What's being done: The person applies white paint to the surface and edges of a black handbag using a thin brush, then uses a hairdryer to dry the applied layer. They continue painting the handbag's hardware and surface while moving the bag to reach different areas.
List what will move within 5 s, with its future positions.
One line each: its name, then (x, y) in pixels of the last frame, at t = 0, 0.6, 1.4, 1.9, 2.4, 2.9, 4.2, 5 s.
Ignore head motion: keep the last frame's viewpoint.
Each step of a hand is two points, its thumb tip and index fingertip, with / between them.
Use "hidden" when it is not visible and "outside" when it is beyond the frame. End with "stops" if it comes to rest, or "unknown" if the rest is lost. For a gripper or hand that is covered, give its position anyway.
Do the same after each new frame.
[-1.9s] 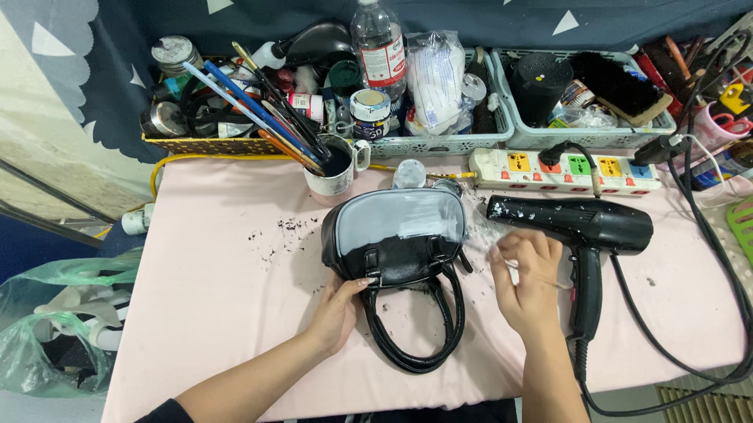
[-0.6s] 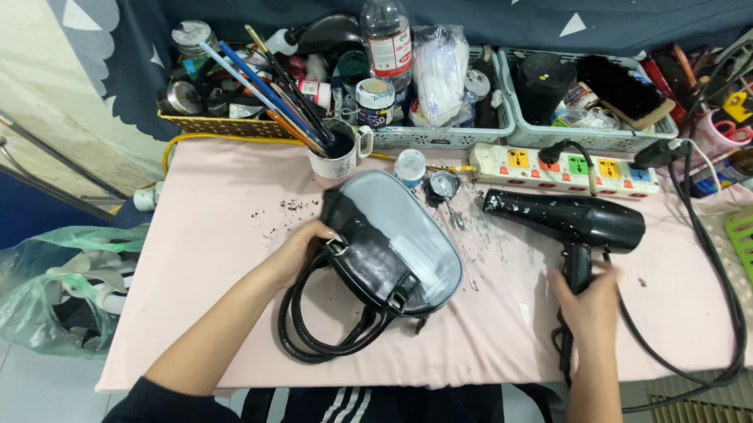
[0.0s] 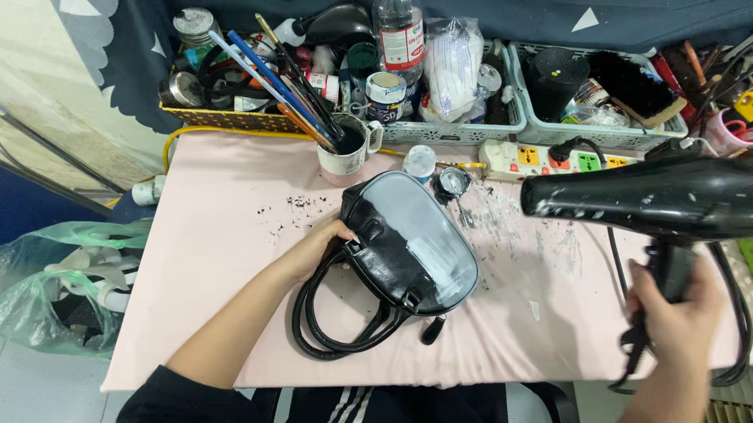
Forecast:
black handbag with white paint: (406, 247) (405, 243) (399, 237) (403, 236) (410, 226) (395, 218) stops
black hairdryer: (665, 202) (649, 240) (611, 248) (603, 248) (624, 257) (606, 255) (588, 247) (619, 241)
left hand: (347, 231)/(359, 228) (348, 228)/(358, 242) (343, 221)/(355, 223) (368, 208)/(359, 187) (389, 181)/(379, 161) (372, 174)/(357, 160) (371, 178)/(363, 163) (363, 177)/(355, 165)
right hand: (632, 268)/(652, 276) (641, 305)/(652, 283) (620, 302)/(636, 278) (613, 294)/(631, 271) (619, 295)/(641, 267) (615, 293)/(636, 261) (615, 292)/(639, 262) (601, 271)/(636, 246)

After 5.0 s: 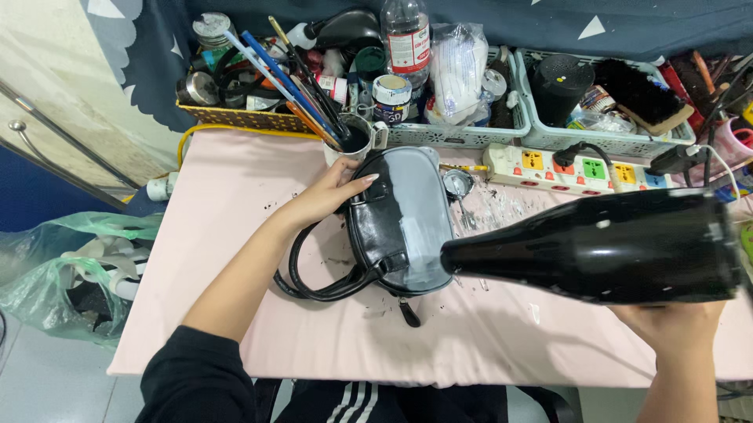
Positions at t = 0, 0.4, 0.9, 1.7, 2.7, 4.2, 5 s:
black handbag with white paint: (398, 223) (382, 251) (392, 271) (404, 280) stops
black hairdryer: (618, 249) (613, 203) (581, 218) stops
thin clear-handled paintbrush: (472, 239) (472, 239) (472, 239) (472, 239) (534, 156) (481, 191) (482, 192)
left hand: (368, 180)/(361, 168) (358, 205)/(357, 200) (379, 219)/(369, 223) (393, 222)/(380, 224) (426, 187)/(411, 152) (420, 188)/(429, 144) (420, 186)/(431, 147)
right hand: (599, 278)/(635, 254) (603, 257)/(609, 269) (572, 260)/(604, 259) (524, 227)/(509, 215) (522, 147)/(510, 162) (468, 195)/(474, 193) (467, 197)/(473, 196)

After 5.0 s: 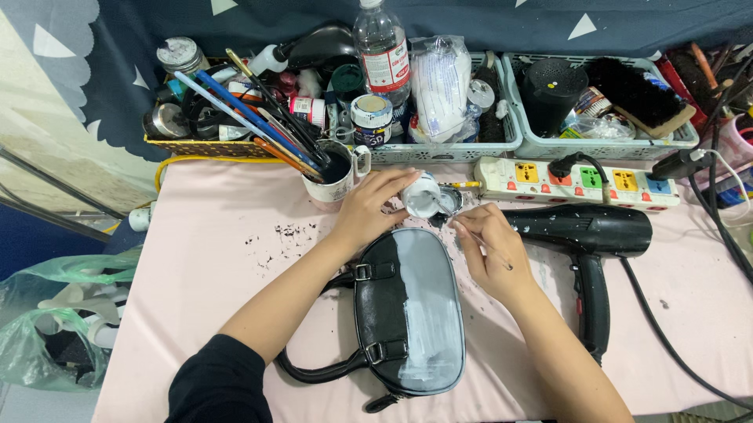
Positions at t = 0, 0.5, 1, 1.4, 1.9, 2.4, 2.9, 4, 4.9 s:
thin clear-handled paintbrush: (475, 236) (499, 224) (530, 207) (491, 208) (487, 210) (459, 197) (383, 198) (304, 190) (311, 199)
small blue-labelled jar of white paint: (421, 195) (422, 196) (408, 194) (404, 194) (403, 188) (397, 191) stops
small black cap holding paint: (447, 203) (447, 203) (447, 203) (447, 203) (447, 203) (447, 203) (369, 212) (333, 235) (333, 235)
long black paintbrush with gold end: (277, 106) (277, 106) (277, 106) (277, 106) (277, 106) (277, 106) (277, 106) (327, 101) (414, 121)
left hand: (409, 214)/(418, 175) (407, 212)/(419, 177) (411, 217)/(401, 173) (408, 216)/(391, 176) (406, 209)/(387, 175) (398, 234)/(405, 250) (350, 225)/(345, 222) (297, 180)/(295, 175) (299, 182)/(293, 178)
right hand: (459, 228)/(466, 228) (489, 215)/(492, 224) (542, 200)/(539, 205) (484, 212)/(490, 210) (487, 211)/(492, 213) (458, 191)/(463, 197) (385, 186)/(393, 188) (314, 125)/(336, 116) (389, 132)/(403, 134)

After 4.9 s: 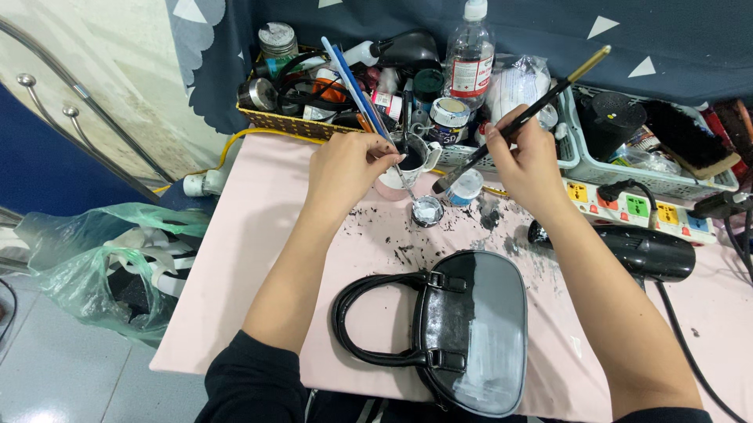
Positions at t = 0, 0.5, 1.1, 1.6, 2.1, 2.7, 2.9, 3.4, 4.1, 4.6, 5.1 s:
thin clear-handled paintbrush: (401, 177) (403, 176) (405, 180) (405, 179) (405, 180) (405, 179) (406, 178) (411, 178) (465, 193) stops
long black paintbrush with gold end: (520, 121) (556, 94) (533, 78) (504, 137) (443, 98) (518, 114) (537, 108) (386, 94) stops
left hand: (400, 159)/(392, 155) (405, 163)/(397, 159) (407, 168)/(402, 165) (406, 167)/(402, 165) (406, 168)/(402, 167) (410, 165)/(402, 164) (411, 166)/(401, 165) (429, 172)/(413, 169) (429, 225)/(419, 194) (429, 237)/(416, 189) (429, 234)/(422, 193)
right hand: (490, 128)/(501, 132) (515, 94)/(524, 100) (497, 90)/(509, 95) (475, 145)/(486, 148) (425, 119)/(438, 111) (487, 123)/(497, 128) (502, 112)/(510, 116) (413, 135)/(421, 107) (471, 185)/(479, 183) (475, 189)/(481, 185) (475, 193)/(478, 191)

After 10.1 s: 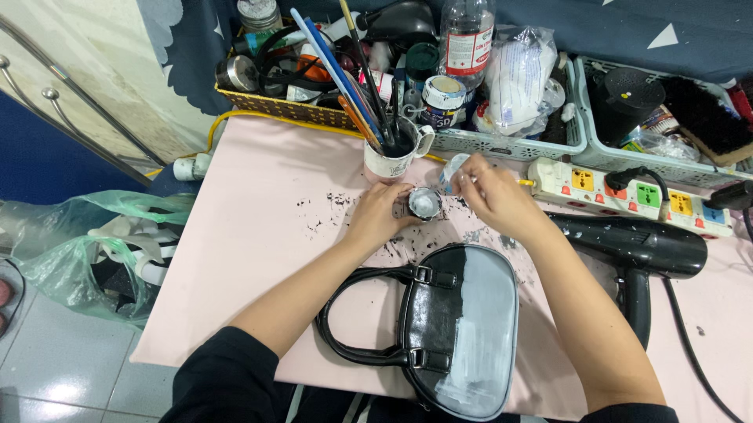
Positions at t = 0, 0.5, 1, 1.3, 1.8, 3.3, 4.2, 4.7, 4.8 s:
thin clear-handled paintbrush: (454, 184) (459, 195) (452, 186) (452, 189) (457, 193) (463, 193) (550, 205) (545, 208) (543, 210)
small black cap holding paint: (424, 203) (424, 206) (424, 205) (424, 204) (424, 205) (424, 207) (491, 210) stops
left hand: (419, 223)/(410, 187) (418, 224)/(410, 187) (420, 224)/(411, 187) (419, 223)/(410, 186) (420, 224)/(411, 187) (418, 226)/(413, 187) (476, 224)/(494, 174) (434, 237)/(422, 242) (433, 247)/(422, 247)
right hand: (464, 181)/(466, 181) (465, 180)/(471, 180) (458, 185)/(458, 186) (457, 182)/(459, 184) (463, 183)/(468, 181) (469, 187)/(470, 186) (560, 193)/(563, 197) (546, 204)/(548, 205) (544, 208)/(546, 209)

